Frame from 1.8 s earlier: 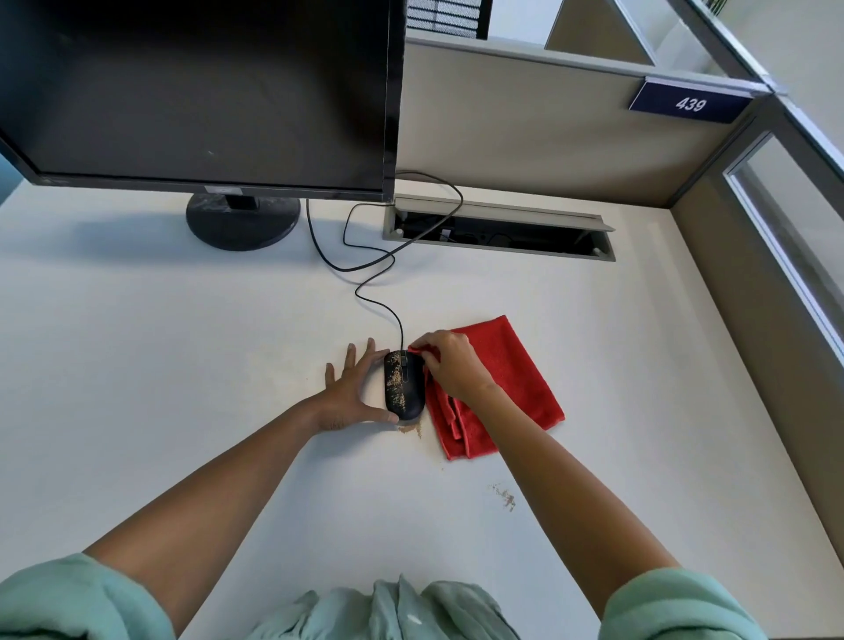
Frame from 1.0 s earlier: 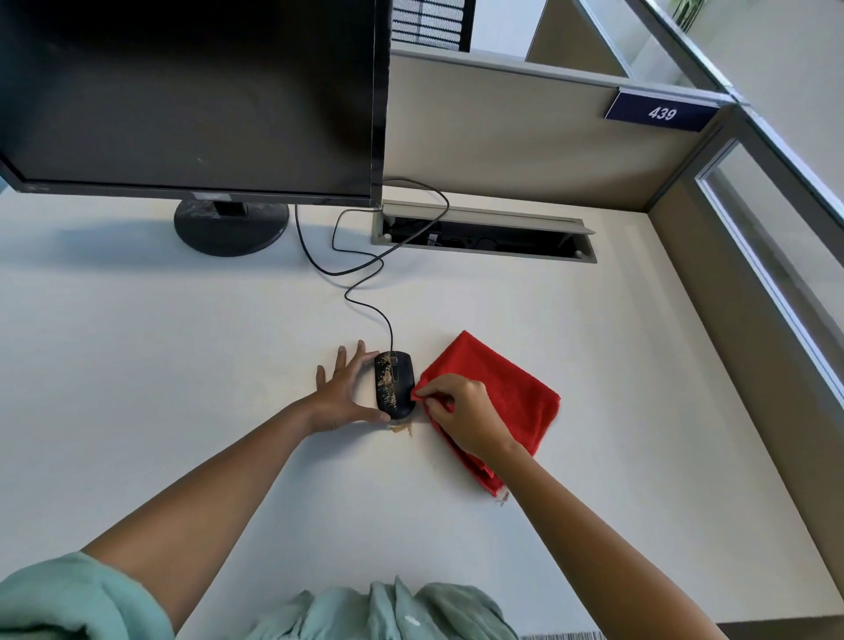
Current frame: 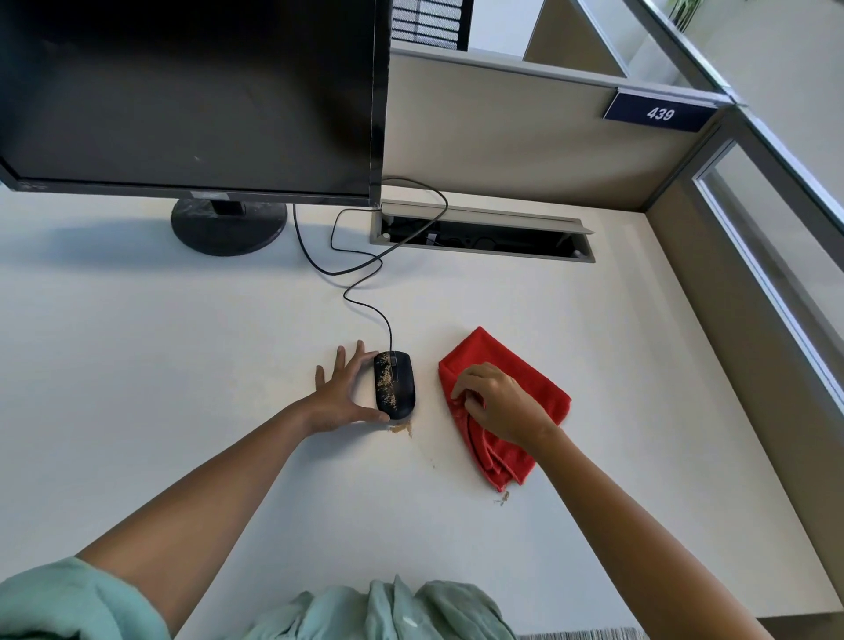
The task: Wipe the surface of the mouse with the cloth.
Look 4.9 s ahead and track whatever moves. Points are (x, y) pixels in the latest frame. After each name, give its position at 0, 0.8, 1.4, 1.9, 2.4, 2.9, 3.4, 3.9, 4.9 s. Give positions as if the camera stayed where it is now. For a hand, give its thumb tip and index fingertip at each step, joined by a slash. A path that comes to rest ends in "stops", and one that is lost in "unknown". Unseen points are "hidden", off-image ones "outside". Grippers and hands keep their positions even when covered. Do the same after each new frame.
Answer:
red cloth: (502, 402) (493, 394) (458, 364) (458, 367) (459, 368) (456, 375) (463, 385) (468, 390) (480, 400)
right hand: (468, 400)/(453, 402) (470, 344)/(473, 333) (398, 340)/(379, 337) (400, 348)/(381, 349) (405, 347)/(384, 345) (410, 350)/(391, 346) (406, 381)/(386, 368) (408, 381)/(392, 367) (429, 395)/(410, 381)

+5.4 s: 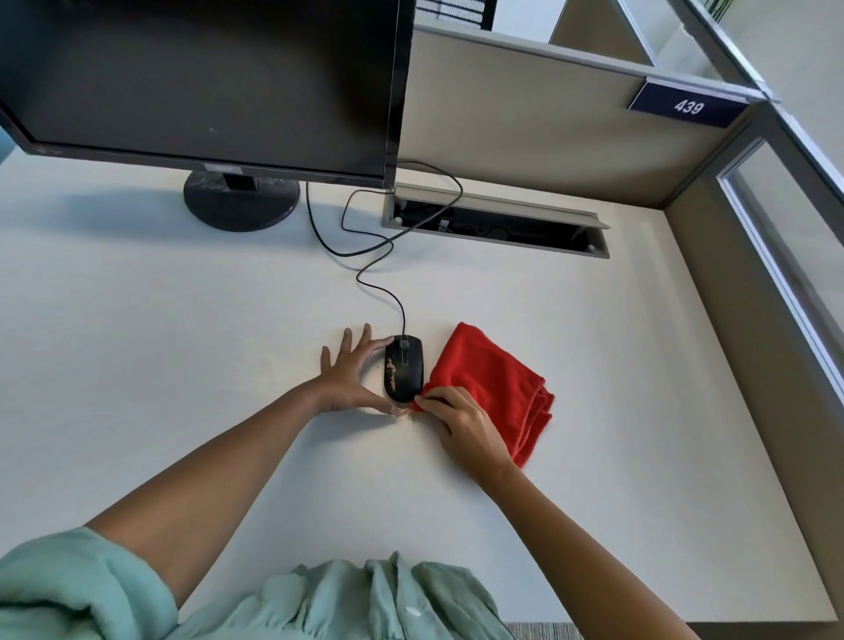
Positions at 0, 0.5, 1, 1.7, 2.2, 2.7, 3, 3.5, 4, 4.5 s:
red cloth: (489, 392) (495, 388) (468, 382) (470, 383) (473, 394) (474, 399) (473, 400) (468, 385) (461, 391) (467, 397)
right hand: (437, 407)/(420, 394) (444, 379)/(432, 366) (413, 379)/(398, 362) (414, 367)/(400, 353) (423, 377)/(404, 366) (411, 404)/(399, 387) (408, 401)/(400, 396) (421, 358)/(406, 346) (416, 369)/(400, 358) (421, 371)/(403, 359)

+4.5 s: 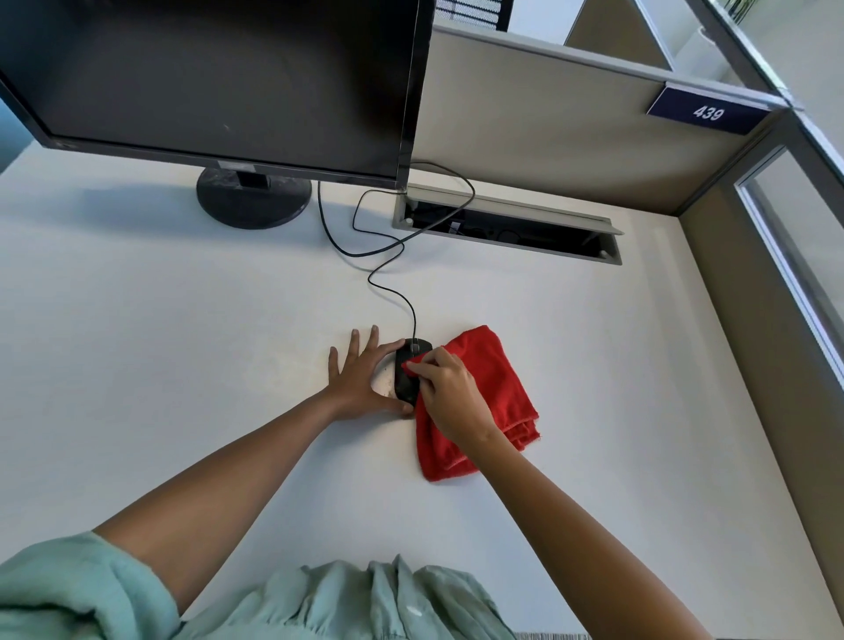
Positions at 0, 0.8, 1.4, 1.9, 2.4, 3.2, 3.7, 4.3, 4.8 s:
red cloth: (475, 402) (475, 407) (485, 407) (492, 406) (489, 404) (493, 384) (493, 381) (483, 381) (483, 380)
left hand: (413, 413)/(403, 341) (412, 423)/(413, 352) (408, 427)/(411, 354) (405, 428)/(410, 354) (404, 428)/(411, 354) (420, 396)/(394, 328) stops
right hand: (429, 375)/(411, 363) (424, 401)/(404, 392) (449, 409)/(426, 399) (460, 403)/(436, 393) (461, 406)/(434, 396) (447, 348)/(426, 337) (450, 341)/(428, 334) (435, 352)/(413, 336) (430, 364)/(411, 347)

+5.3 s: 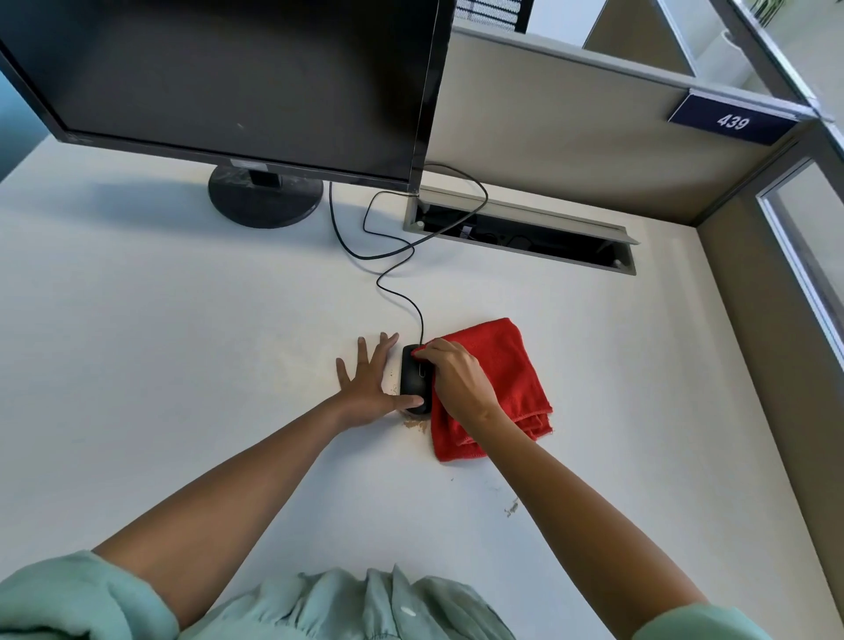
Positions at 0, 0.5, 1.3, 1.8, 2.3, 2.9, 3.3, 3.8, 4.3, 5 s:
red cloth: (488, 389) (488, 388) (487, 385) (479, 393) (492, 397) (498, 397) (508, 406) (493, 407) (482, 399) (491, 398)
left hand: (421, 400)/(397, 335) (422, 400)/(394, 334) (421, 400)/(401, 346) (422, 400)/(401, 348) (424, 399)/(402, 343) (418, 409)/(421, 352) (423, 422)/(422, 354) (418, 432)/(423, 354) stops
right hand: (446, 366)/(417, 352) (445, 366)/(417, 352) (452, 346)/(434, 331) (429, 382)/(406, 375) (439, 383)/(424, 362) (445, 382)/(429, 360) (462, 398)/(442, 377) (462, 420)/(434, 404) (425, 404)/(413, 393) (440, 398)/(424, 370)

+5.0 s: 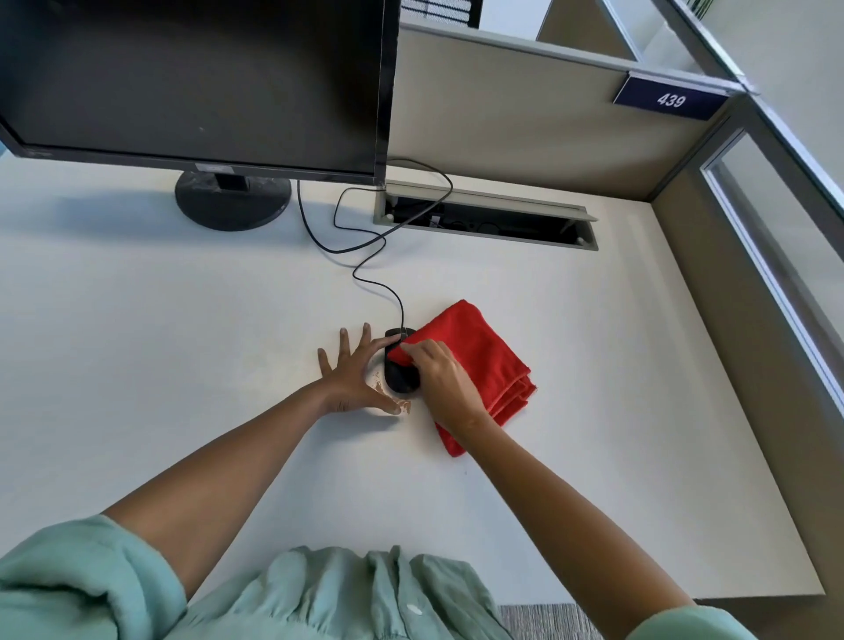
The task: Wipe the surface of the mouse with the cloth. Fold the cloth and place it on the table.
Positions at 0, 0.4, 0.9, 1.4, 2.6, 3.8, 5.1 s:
red cloth: (468, 371) (472, 377) (481, 374) (480, 374) (488, 372) (556, 362) (559, 319)
left hand: (401, 414)/(402, 338) (399, 414)/(401, 339) (399, 409)/(399, 339) (403, 399)/(400, 338) (504, 330)/(495, 334) (517, 348)/(518, 318) (524, 363)/(514, 313)
right hand: (421, 376)/(403, 351) (454, 389)/(431, 381) (450, 379)/(424, 361) (442, 390)/(426, 379) (493, 346)/(494, 338) (583, 334)/(577, 336) (532, 346)/(538, 321)

